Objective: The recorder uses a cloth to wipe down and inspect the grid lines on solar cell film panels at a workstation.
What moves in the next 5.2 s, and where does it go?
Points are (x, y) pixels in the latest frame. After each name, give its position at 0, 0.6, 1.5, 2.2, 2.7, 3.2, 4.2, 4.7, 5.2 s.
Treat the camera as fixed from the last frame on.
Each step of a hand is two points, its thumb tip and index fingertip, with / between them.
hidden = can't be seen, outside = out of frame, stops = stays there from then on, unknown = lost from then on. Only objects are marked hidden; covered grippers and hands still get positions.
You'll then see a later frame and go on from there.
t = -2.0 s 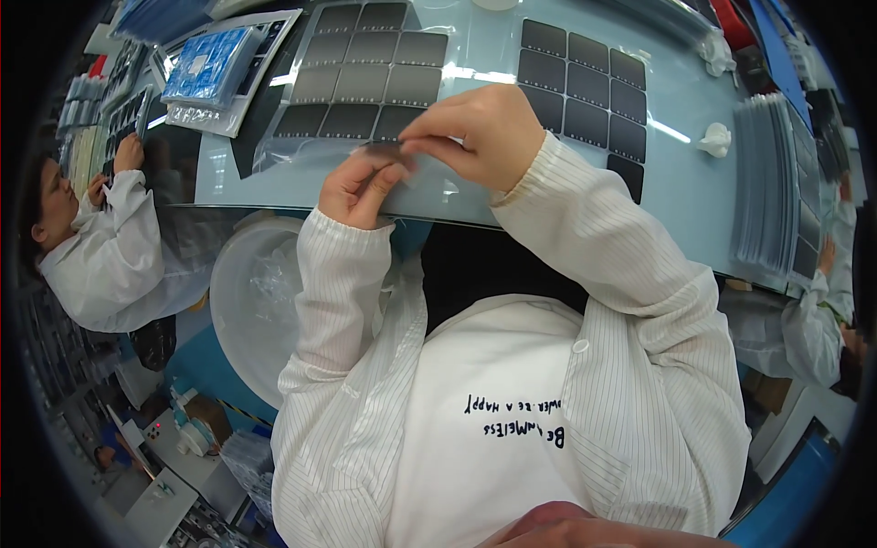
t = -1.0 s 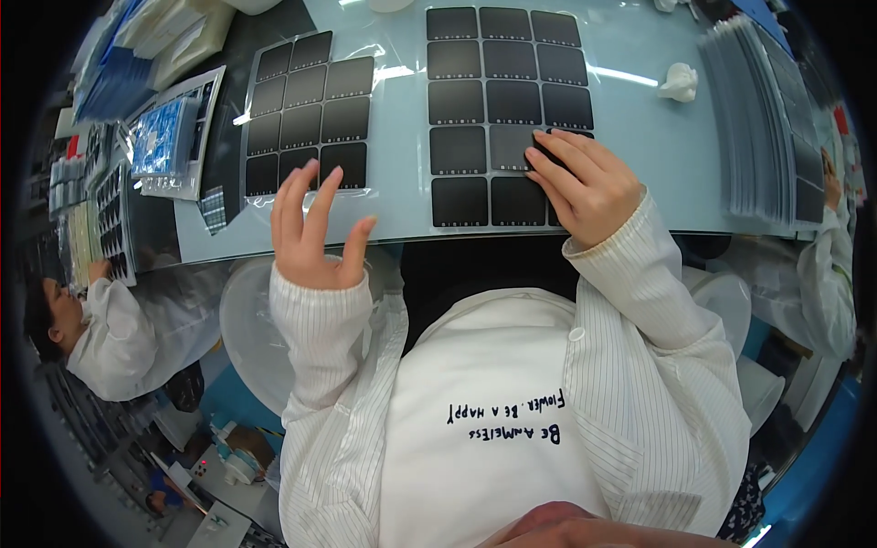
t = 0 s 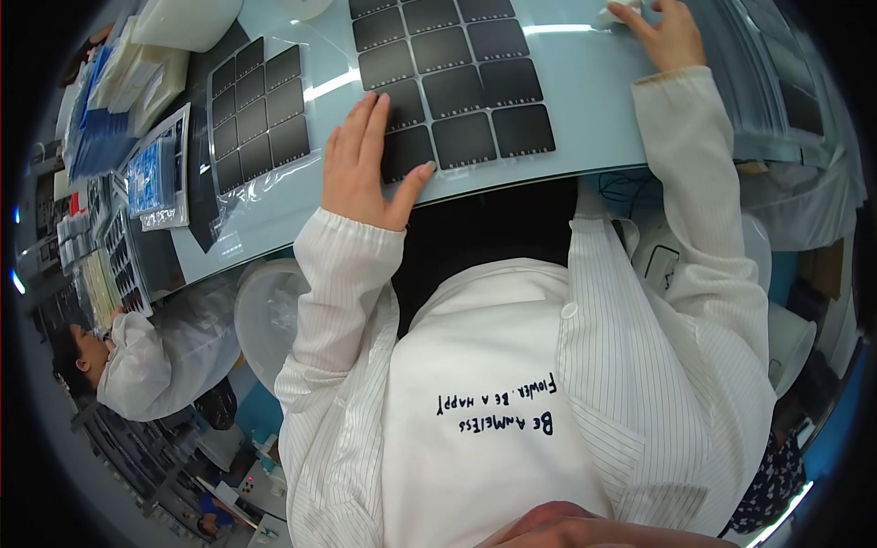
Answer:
crumpled white cloth: (621, 8) (590, 26) (530, 67) (475, 134) (487, 113) (502, 47) (392, 138) (384, 14) (396, 8)
left hand: (425, 171)/(383, 101) (425, 161)/(366, 91) (418, 161)/(360, 92) (413, 166)/(351, 95) (419, 166)/(355, 94) (420, 166)/(361, 93) (319, 185)/(287, 121) (331, 210)/(294, 136) (327, 200)/(304, 131)
right hand: (636, 8)/outside (605, 27)/(611, 13) (522, 117)/(522, 97) (513, 119)/(509, 97) (514, 102)/(510, 79) (482, 106)/(474, 83) (410, 125)/(386, 109) (386, 47)/(370, 29) (405, 27)/(392, 4)

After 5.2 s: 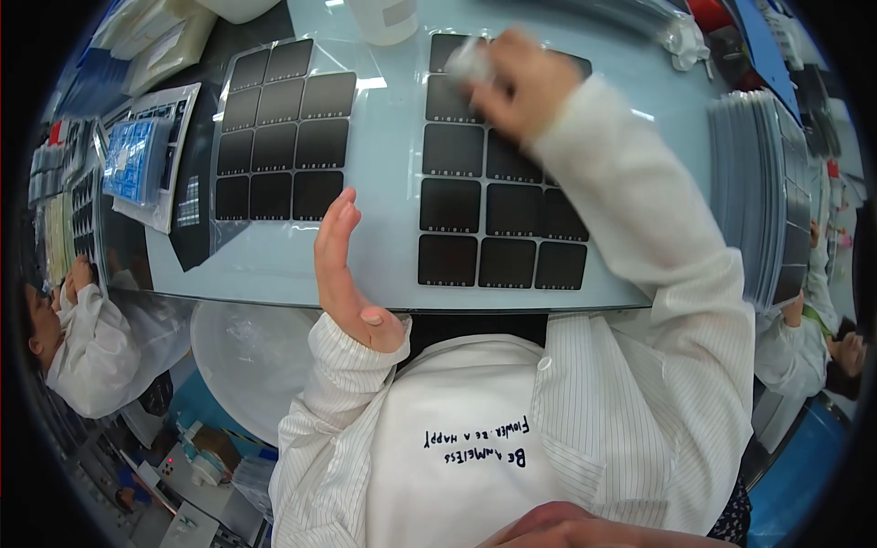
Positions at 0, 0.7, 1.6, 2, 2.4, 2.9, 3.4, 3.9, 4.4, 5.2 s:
crumpled white cloth: (469, 64) (571, 63) (492, 289) (517, 288) (544, 209) (537, 158) (519, 244) (590, 211) (653, 182) (653, 182)
left hand: (377, 318)/(346, 203) (376, 299)/(352, 194) (392, 256)/(388, 200) (386, 236)/(416, 194) (382, 233)/(414, 192) (379, 225)/(410, 187) (374, 231)/(405, 189) (374, 235)/(400, 188) (377, 237)/(409, 193) (386, 247)/(416, 209)
right hand: (478, 100)/(474, 66) (561, 83)/(565, 61) (519, 287)/(513, 262) (535, 292)/(533, 265) (544, 236)/(553, 207) (557, 165)/(569, 139) (537, 250)/(533, 221) (600, 198)/(606, 175) (629, 288)/(603, 250) (585, 281)/(586, 283)

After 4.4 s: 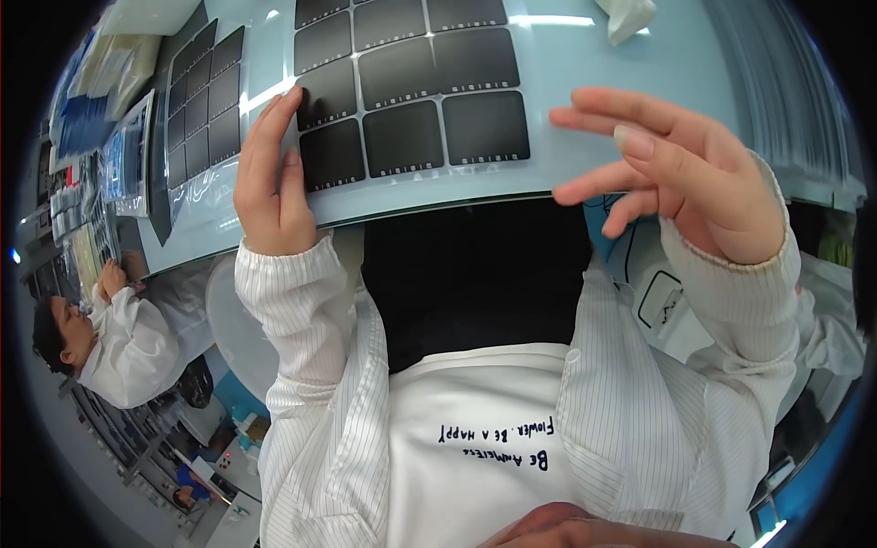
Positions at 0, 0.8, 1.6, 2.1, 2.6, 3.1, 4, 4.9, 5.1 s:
clear sheet with full grid of dark panels: (391, 27) (384, 30) (378, 57) (383, 54) (417, 32) (426, 35) stops
small dark film panel: (397, 71) (391, 78) (390, 116) (398, 120) (424, 89) (443, 91) stops
small dark film panel: (485, 127) (487, 138) (491, 182) (488, 221) (178, 170) (338, 272) hidden hidden hidden
left hand: (283, 156)/(296, 96) (283, 160)/(301, 108) (488, 222)/(440, 198) (478, 250)/(435, 220) (188, 205)/(198, 206) (314, 271)/(318, 287) (288, 211)/(298, 212) (305, 499)/(294, 458) (279, 530)/(256, 493)
right hand: (626, 129)/(577, 95) (546, 136)/(556, 143) (497, 196)/(519, 207) (503, 219)/(513, 230) (541, 176)/(518, 189) (564, 182)/(600, 86) (533, 158)/(508, 101) (574, 135)/(533, 85) (500, 165)/(460, 107)

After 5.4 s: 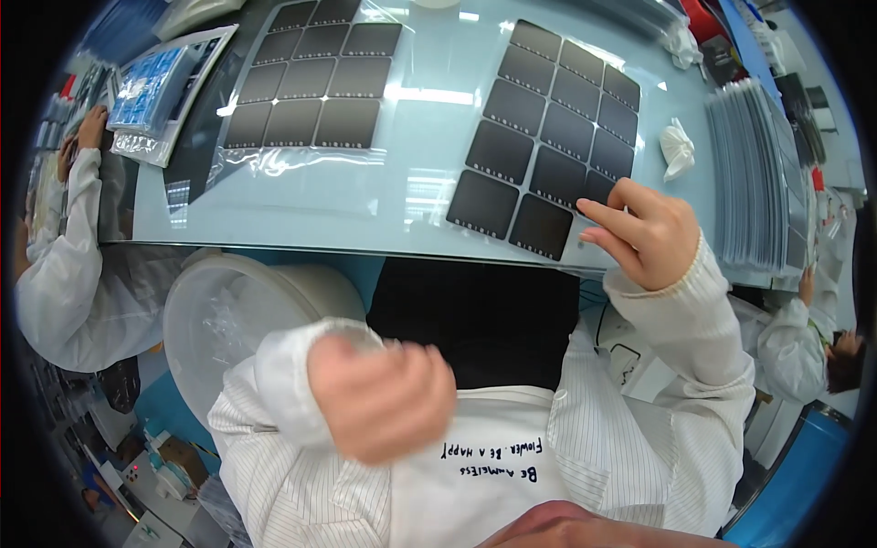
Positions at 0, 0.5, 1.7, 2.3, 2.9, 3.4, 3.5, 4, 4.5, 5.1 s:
clear sheet partly filled with dark panels: (306, 79) (306, 79) (306, 112) (316, 155) (297, 132) (284, 122) (279, 115) (273, 68) (272, 76) (272, 76)
small dark film panel: (347, 123) (347, 123) (339, 169) (346, 228) (336, 169) outside (489, 25) (575, 247) (568, 238) (568, 239)
left hand: (425, 382)/(429, 373) (373, 211)/(377, 188) (361, 248)/(369, 245) (358, 265)/(370, 277) (331, 231)/(350, 228) (279, 220)/(302, 205) (271, 193)/(286, 161) (264, 115)/(214, 125) (343, 181)/(309, 139) (443, 218)/(455, 150)
right hand: (592, 238)/(590, 198) (409, 141)/(397, 100) (371, 124)/(359, 98) (378, 271)/(361, 220) (356, 200)/(361, 179) outside outside (588, 280)/(601, 265) (579, 267)/(589, 255) (577, 283)/(596, 262)

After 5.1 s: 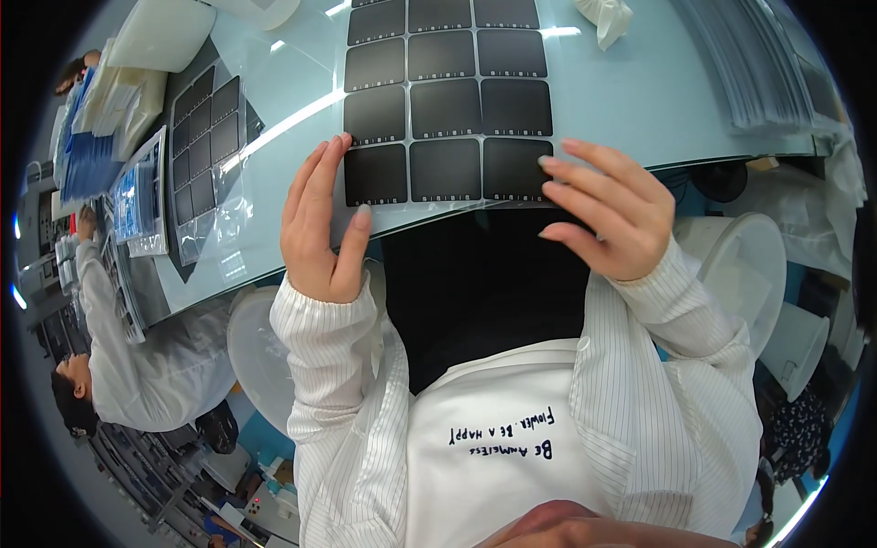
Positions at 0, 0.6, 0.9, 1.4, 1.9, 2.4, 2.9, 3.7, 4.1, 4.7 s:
clear sheet with full grid of dark panels: (441, 55) (436, 61) (440, 60) (450, 71) (549, 49) hidden (763, 8) hidden hidden hidden
small dark film panel: (445, 108) (437, 110) (446, 113) (468, 121) (599, 96) hidden hidden hidden hidden hidden
small dark film panel: (518, 170) (508, 168) (520, 171) (545, 171) (701, 117) hidden hidden hidden hidden hidden
left hand: (366, 208)/(340, 142) (403, 222)/(340, 145) (396, 222)/(342, 152) (358, 245)/(340, 166) (343, 233)/(339, 179) (347, 225)/(347, 184) (345, 219)/(346, 183) (355, 212)/(351, 181) (359, 209)/(355, 182) (332, 219)/(335, 183)
right hand: (551, 216)/(561, 186) (565, 196)/(564, 195) (570, 197)/(576, 194) (529, 213)/(505, 219) (687, 147)/(691, 124) unknown

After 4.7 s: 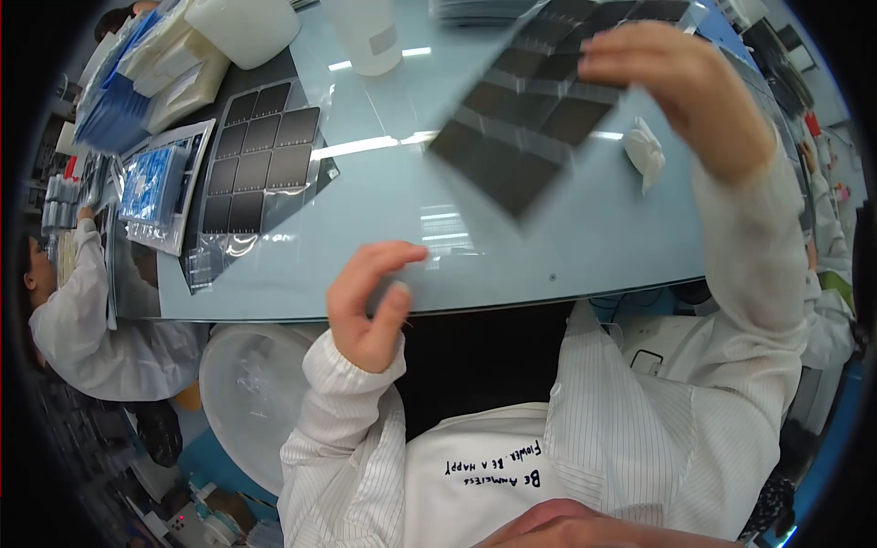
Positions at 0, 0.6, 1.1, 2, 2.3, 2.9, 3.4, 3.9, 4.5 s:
clear sheet with full grid of dark panels: (548, 89) (502, 314) (497, 301) (579, 313) (566, 311) (502, 339) (518, 334) (541, 332) (584, 341)
left hand: (418, 290)/(421, 256) (416, 261)/(403, 224) (405, 264)/(401, 244) (486, 341)/(464, 334) (463, 329)/(439, 325) (359, 314)/(350, 323) (345, 316)/(354, 293) (382, 320)/(384, 306) (454, 355)/(442, 349)
right hand: (618, 62)/(597, 44) (572, 317)/(549, 325) (588, 248)/(582, 211) (680, 270)/(672, 264) (674, 264)/(668, 256) (630, 285)/(621, 292) (657, 250)/(648, 234) (685, 252)/(680, 224) (712, 253)/(704, 228)

